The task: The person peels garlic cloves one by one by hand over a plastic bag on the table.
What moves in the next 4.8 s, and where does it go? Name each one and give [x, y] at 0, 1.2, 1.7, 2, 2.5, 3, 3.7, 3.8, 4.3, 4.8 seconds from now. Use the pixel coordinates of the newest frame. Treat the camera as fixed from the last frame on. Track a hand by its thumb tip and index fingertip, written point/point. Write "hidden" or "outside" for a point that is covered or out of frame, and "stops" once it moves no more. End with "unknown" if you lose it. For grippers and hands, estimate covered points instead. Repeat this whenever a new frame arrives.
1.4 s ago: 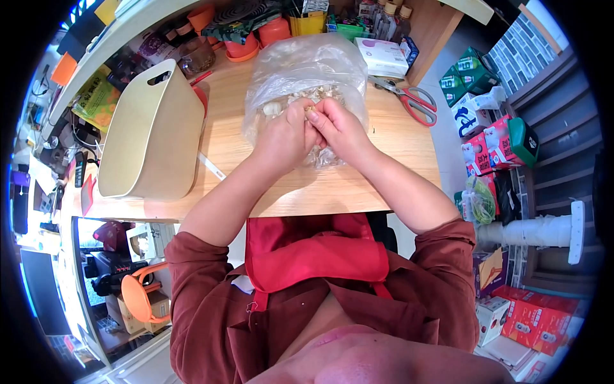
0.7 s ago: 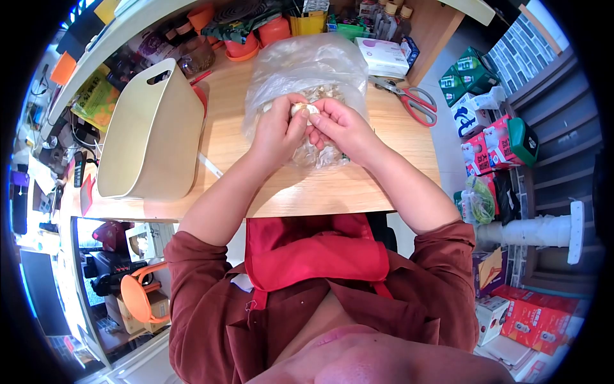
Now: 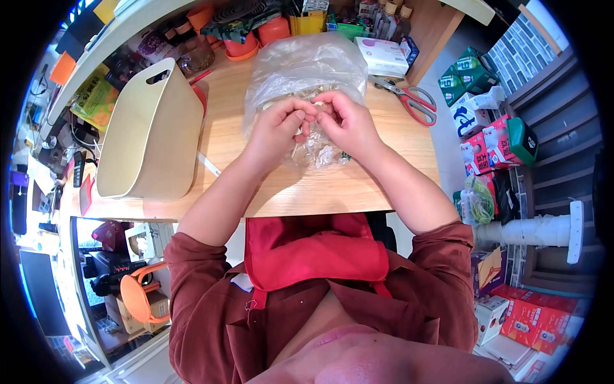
left hand: [306, 111]/[312, 115] [306, 117]/[307, 117] [302, 117]/[306, 116] [300, 118]/[306, 121] [306, 114]/[307, 112] [307, 115]/[307, 113] [305, 123]/[306, 119] [305, 122]/[305, 118] [305, 118]/[304, 117] [310, 128]/[310, 129]
right hand: [317, 115]/[317, 100] [315, 121]/[311, 106] [311, 121]/[307, 110] [318, 109]/[313, 104] [315, 118]/[315, 105] [316, 120]/[315, 105] [317, 125]/[317, 116] [317, 125]/[317, 116] [314, 123]/[315, 113] [319, 108]/[318, 98]

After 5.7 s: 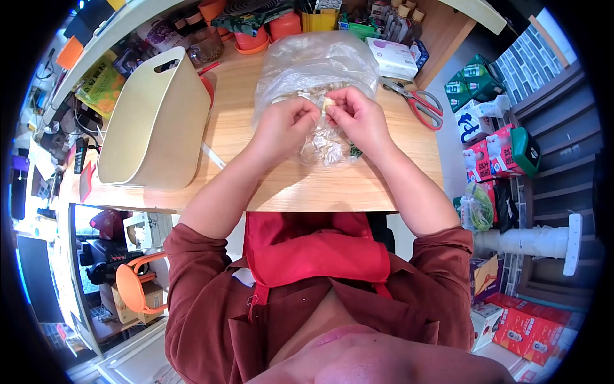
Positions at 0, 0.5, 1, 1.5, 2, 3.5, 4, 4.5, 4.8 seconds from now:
garlic clove: [329, 104] [318, 114] stops
left hand: [317, 121]/[315, 117] [310, 113]/[314, 108] [307, 114]/[314, 109] [313, 114]/[316, 108] [312, 115]/[314, 109] [316, 113]/[317, 104] [314, 113]/[315, 108] stops
right hand: [328, 109]/[328, 98] [323, 118]/[325, 107] [319, 117]/[324, 112] [321, 116]/[325, 109] [323, 115]/[326, 110] [329, 112]/[322, 106] [322, 120]/[321, 110] stops

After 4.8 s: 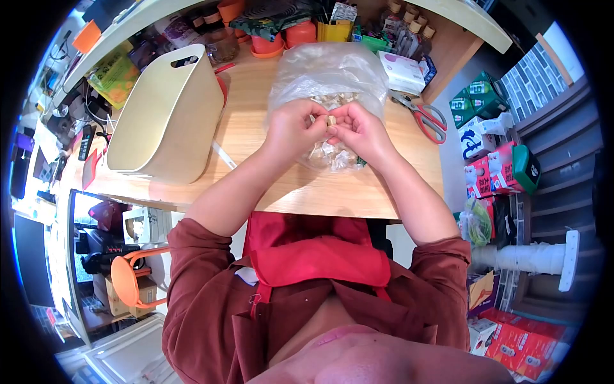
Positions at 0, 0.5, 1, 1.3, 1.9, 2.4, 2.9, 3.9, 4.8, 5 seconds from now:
garlic clove: [331, 121] [343, 108] [342, 107] [337, 114] [331, 123] [331, 127] [331, 123] [335, 118] [336, 116] [342, 107]
left hand: [323, 119]/[324, 114] [313, 110]/[312, 111] [311, 112]/[318, 106] [324, 114]/[323, 106] [329, 126]/[326, 115] [324, 128]/[325, 118] [321, 127]/[323, 118] [324, 120]/[326, 115] [321, 115]/[321, 110] [318, 110]/[319, 107]
right hand: [331, 126]/[331, 117] [341, 115]/[346, 101] [343, 115]/[337, 100] [338, 117]/[335, 107] [334, 129]/[332, 120] [333, 132]/[331, 122] [333, 128]/[331, 120] [335, 122]/[335, 113] [336, 121]/[338, 113] [346, 111]/[346, 104]

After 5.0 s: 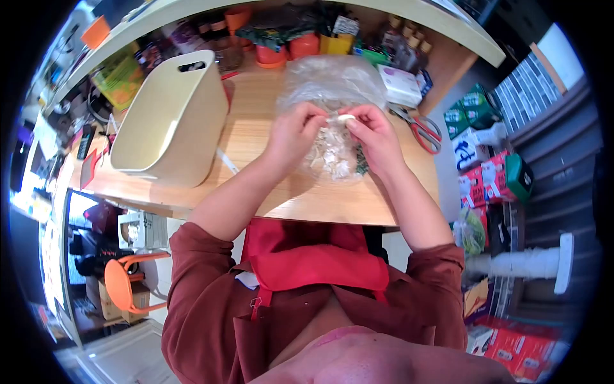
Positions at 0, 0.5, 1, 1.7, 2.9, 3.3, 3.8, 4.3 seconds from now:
garlic clove: [345, 118] [344, 121] [338, 129] [340, 137] [337, 134] [337, 131] [339, 131] [347, 139]
left hand: [322, 120]/[322, 118] [326, 124]/[328, 111] [336, 141]/[334, 129] [339, 146]/[334, 142] [331, 140]/[336, 125] [329, 136]/[333, 128] [327, 128]/[330, 125] [323, 135]/[326, 111]
right hand: [349, 121]/[349, 115] [355, 118]/[349, 114] [345, 123]/[346, 122] [344, 127]/[348, 131] [342, 126]/[346, 130] [344, 123]/[346, 128] stops

